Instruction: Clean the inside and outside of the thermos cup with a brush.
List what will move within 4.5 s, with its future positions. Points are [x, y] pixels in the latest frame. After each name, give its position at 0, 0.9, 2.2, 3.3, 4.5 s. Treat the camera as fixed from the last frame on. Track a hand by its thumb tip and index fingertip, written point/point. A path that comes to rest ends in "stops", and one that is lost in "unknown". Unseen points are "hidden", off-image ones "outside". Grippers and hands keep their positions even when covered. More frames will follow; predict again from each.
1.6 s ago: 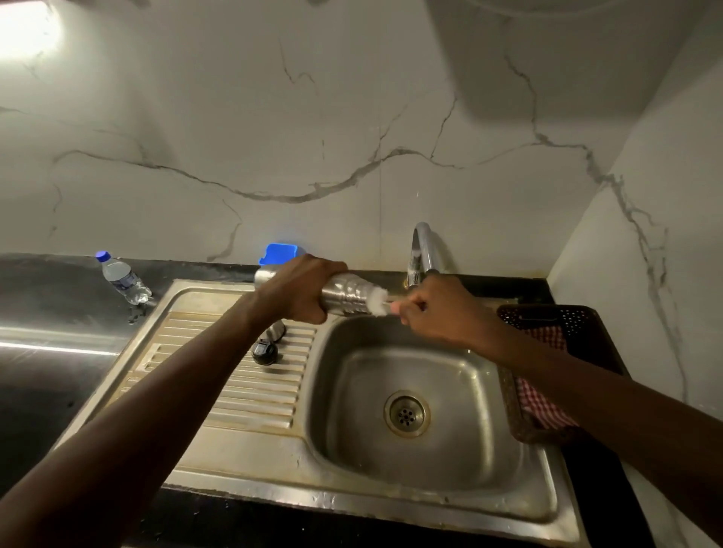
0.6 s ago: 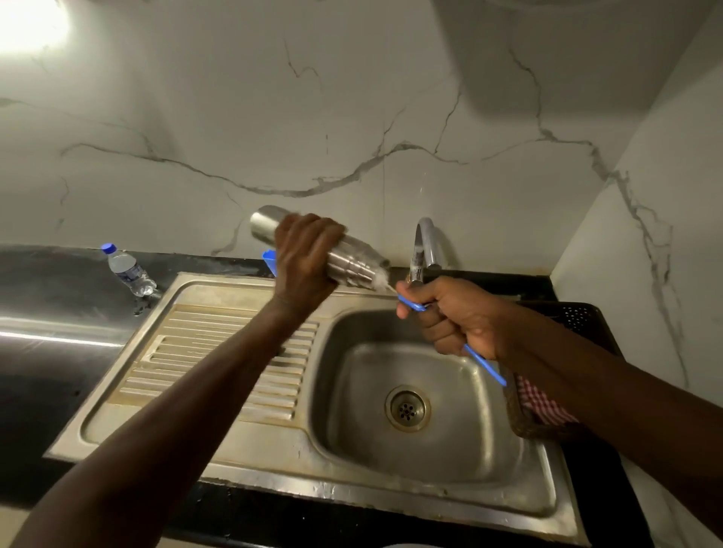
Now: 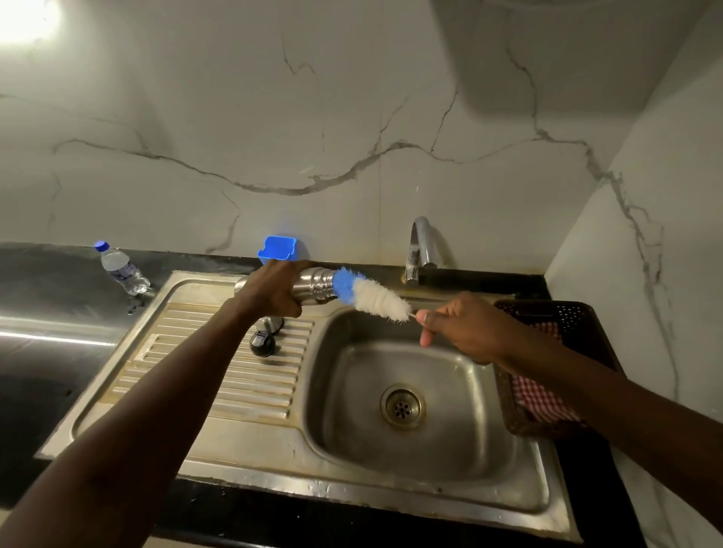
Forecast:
stainless steel thermos: [287, 288] [320, 308] [351, 292] [350, 268] [333, 261]
blue and white bottle brush: [409, 313] [407, 277] [393, 235] [395, 219] [403, 229]
left hand: [292, 309]/[311, 277] [362, 310]/[343, 267] [380, 267]/[356, 245] [353, 198]/[368, 219] [370, 246]/[362, 230]
right hand: [420, 310]/[428, 344] [419, 291]/[414, 289] [398, 244]/[395, 262] [396, 226]/[391, 250] [400, 232]/[408, 242]

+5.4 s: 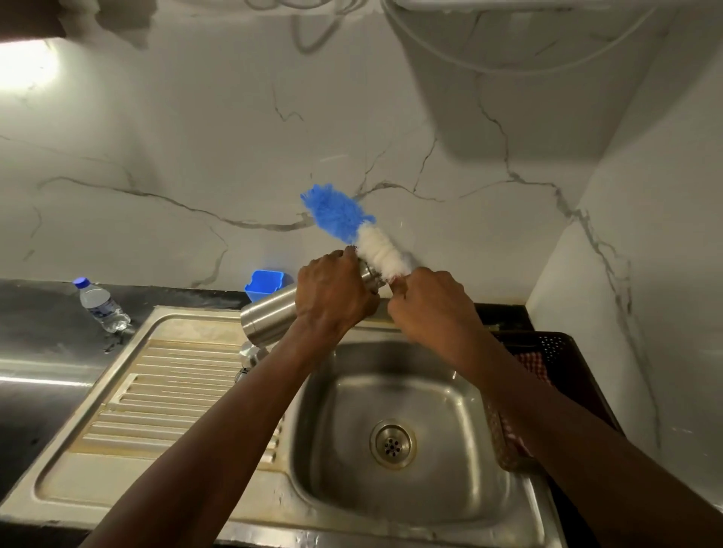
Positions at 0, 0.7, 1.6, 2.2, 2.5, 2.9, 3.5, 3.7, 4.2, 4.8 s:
stainless steel thermos: [303, 303] [342, 287] [352, 314] [327, 290] [333, 294] [344, 300] [339, 283] [341, 291] [332, 293] [315, 282]
blue and white bottle brush: [396, 271] [397, 284] [390, 310] [390, 304] [381, 300] [366, 297] [384, 296] [384, 300] [370, 290] [373, 304]
left hand: [378, 285]/[355, 270] [381, 273]/[358, 256] [326, 233]/[351, 254] [292, 230]/[323, 241] [289, 242]/[319, 248] [304, 234]/[327, 249] [298, 222]/[338, 246] [335, 231]/[350, 258] [289, 243]/[325, 252] [298, 232]/[327, 234]
right hand: [394, 280]/[406, 270] [393, 281]/[399, 300] [390, 312]/[401, 348] [381, 300]/[392, 342] [380, 300]/[384, 269] [357, 303]/[366, 286] [339, 325]/[376, 317] [347, 312]/[373, 313] [388, 301]/[377, 266] [385, 300]/[381, 274]

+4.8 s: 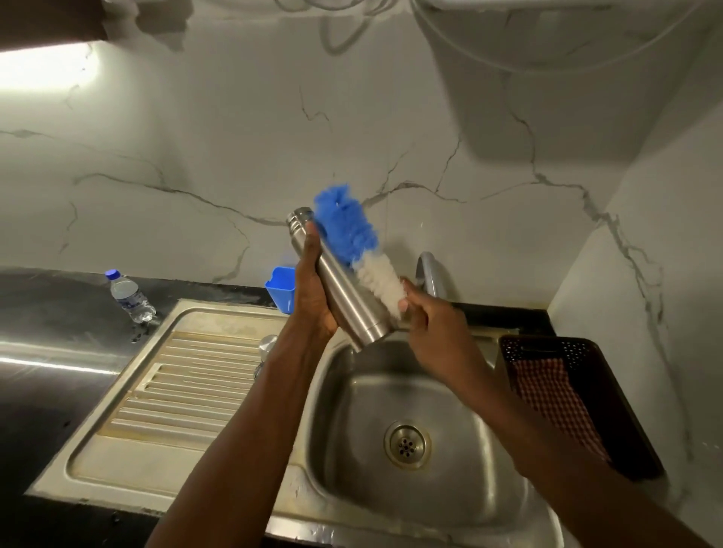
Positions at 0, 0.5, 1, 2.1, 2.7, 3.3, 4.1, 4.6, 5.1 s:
stainless steel thermos: [337, 280] [340, 272] [351, 284] [319, 270] [352, 288] [343, 286] [333, 276] [342, 289] [334, 277]
blue and white bottle brush: [394, 303] [402, 315] [394, 295] [390, 305] [390, 288] [390, 300] [387, 303] [368, 286] [389, 288]
left hand: [323, 230]/[350, 233] [301, 226]/[342, 237] [346, 233]/[353, 248] [287, 226]/[318, 232] [338, 229]/[365, 251] [307, 237]/[342, 252] [295, 238]/[328, 245] [327, 231]/[345, 242] [322, 232]/[342, 243]
right hand: [407, 299]/[403, 274] [411, 318]/[407, 291] [404, 301]/[400, 270] [403, 313]/[400, 283] [399, 291]/[398, 261] [402, 299]/[400, 273] [397, 311]/[396, 283] [385, 293]/[381, 260] [398, 291]/[396, 261]

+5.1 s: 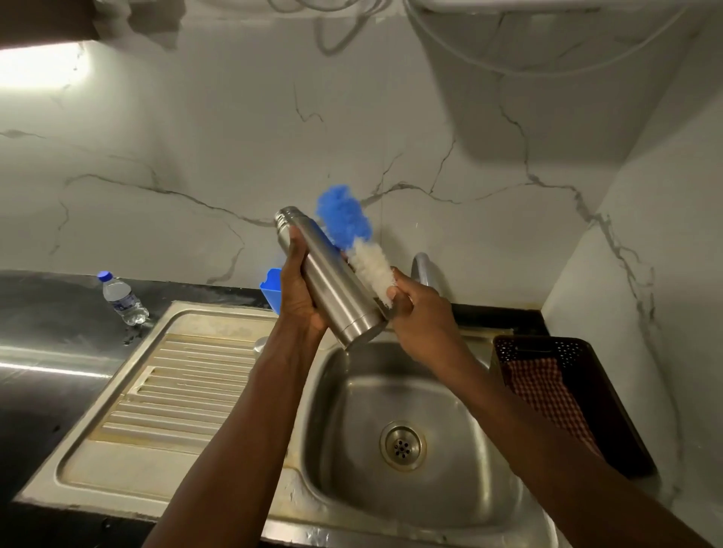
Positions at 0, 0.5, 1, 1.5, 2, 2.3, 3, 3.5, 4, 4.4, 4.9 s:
stainless steel thermos: [329, 277] [312, 275] [324, 276] [321, 278] [326, 269] [328, 272] [323, 271] [319, 268] [319, 270] [323, 271] [329, 272]
blue and white bottle brush: [384, 288] [388, 301] [376, 281] [366, 271] [355, 278] [375, 263] [365, 267] [358, 279] [356, 276] [373, 251] [384, 262]
left hand: [317, 232]/[337, 243] [277, 246]/[306, 259] [304, 261]/[316, 265] [300, 265]/[312, 270] [306, 258]/[322, 258] [306, 262]/[321, 267] [304, 261]/[319, 264] [303, 262]/[318, 262] [301, 261]/[318, 263] [300, 262]/[317, 265] [306, 266]/[320, 267]
right hand: [393, 291]/[391, 261] [401, 307]/[398, 273] [394, 288]/[391, 254] [380, 283]/[374, 245] [373, 292]/[363, 247] [387, 276]/[383, 240] [388, 273]/[381, 238] [383, 280]/[375, 243] [383, 277]/[373, 241] [385, 260]/[379, 228] [395, 283]/[387, 248]

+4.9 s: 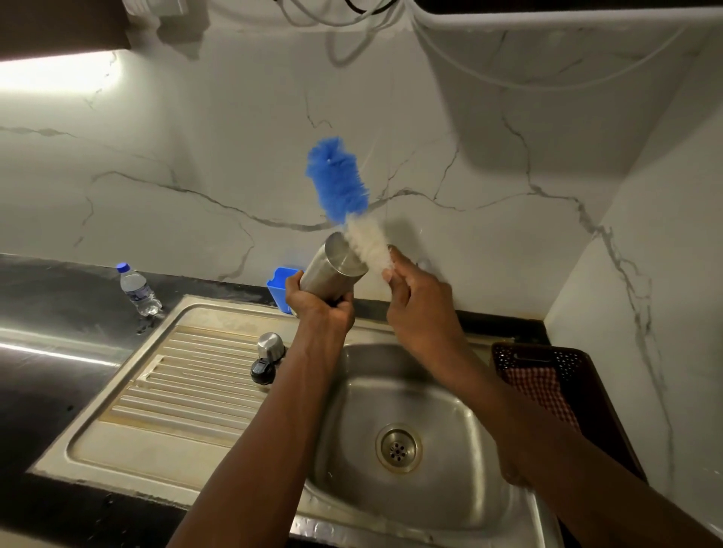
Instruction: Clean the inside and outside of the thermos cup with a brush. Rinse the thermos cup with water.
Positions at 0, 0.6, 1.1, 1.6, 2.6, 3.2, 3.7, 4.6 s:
stainless steel thermos: [330, 271] [340, 284] [261, 322] [256, 296] [256, 295] [347, 336] [419, 372] [413, 389]
blue and white bottle brush: [378, 262] [409, 300] [366, 299] [318, 251] [283, 252] [276, 260] stops
left hand: [308, 264]/[322, 266] [312, 269]/[324, 272] [258, 295]/[251, 304] [269, 281]/[247, 275] [273, 285]/[251, 274] [365, 350]/[360, 328] [422, 309]/[411, 322] [408, 336]/[425, 354]
right hand: [388, 282]/[383, 249] [420, 301]/[411, 277] [373, 300]/[370, 288] [321, 247]/[318, 247] [282, 262]/[275, 265] [326, 332]/[349, 309] [398, 364]/[417, 347] [408, 340]/[432, 334]

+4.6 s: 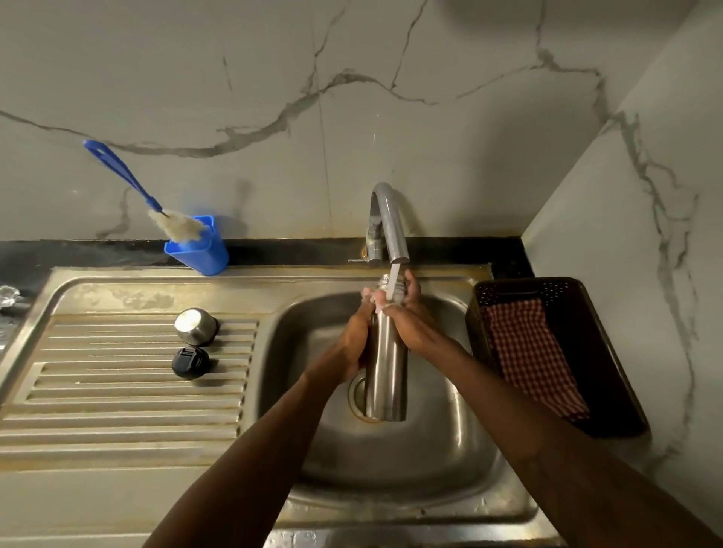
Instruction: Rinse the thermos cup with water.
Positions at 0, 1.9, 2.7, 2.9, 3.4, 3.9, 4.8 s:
stainless steel thermos: [386, 353] [373, 314] [371, 318] [374, 319] [395, 330] [398, 352] [409, 366]
left hand: [373, 291]/[396, 307] [359, 296]/[388, 302] [376, 290]/[384, 301] [373, 294]/[381, 305] [384, 285]/[386, 297] [423, 304]/[411, 299] [400, 295]/[398, 292]
right hand: [374, 297]/[401, 279] [386, 278]/[389, 289] [374, 321]/[398, 315] [391, 339]/[393, 300] [408, 378]/[406, 311] [373, 360]/[380, 323] [380, 357]/[375, 347]

